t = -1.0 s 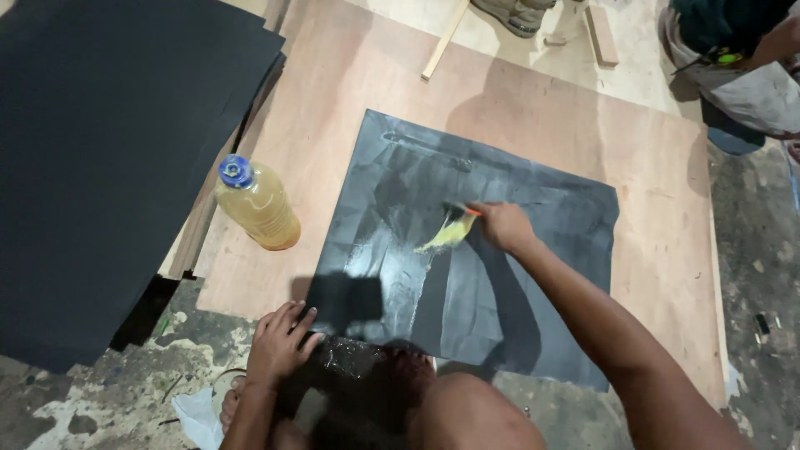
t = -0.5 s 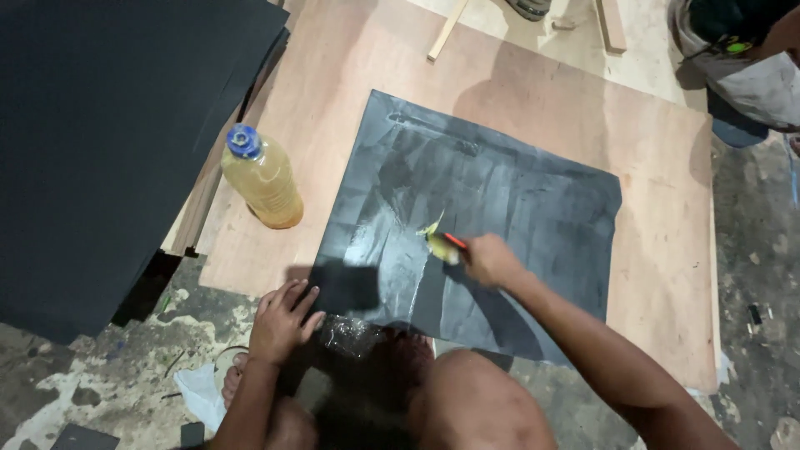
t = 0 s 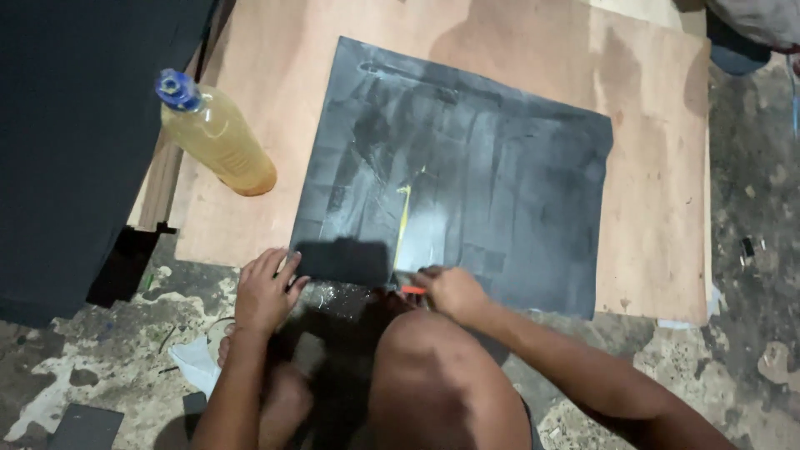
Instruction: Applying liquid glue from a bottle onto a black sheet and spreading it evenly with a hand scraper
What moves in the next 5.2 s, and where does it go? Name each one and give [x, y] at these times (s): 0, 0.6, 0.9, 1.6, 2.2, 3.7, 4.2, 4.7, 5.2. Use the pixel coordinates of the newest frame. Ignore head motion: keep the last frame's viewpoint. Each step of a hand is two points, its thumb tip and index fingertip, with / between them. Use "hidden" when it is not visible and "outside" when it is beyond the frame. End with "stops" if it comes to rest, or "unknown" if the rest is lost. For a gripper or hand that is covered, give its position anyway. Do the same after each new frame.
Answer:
hand scraper with orange grip: [410, 284] [405, 306] [418, 234] [401, 181] [390, 246] [476, 234] [584, 222] [650, 246] [666, 229]
left hand: [308, 278]/[299, 255] [303, 278]/[297, 255] [304, 278]/[297, 256] [305, 278]/[297, 255] [305, 278]/[297, 256] [304, 277]/[295, 250] [320, 272]/[300, 232] [306, 217]/[294, 214] unknown
right hand: [424, 298]/[410, 276] [411, 319]/[410, 308] [429, 255]/[419, 227] [413, 193]/[410, 187] [412, 258]/[389, 238] [474, 244]/[471, 236] [580, 234]/[579, 208] [651, 256]/[650, 229] [665, 239]/[664, 211]

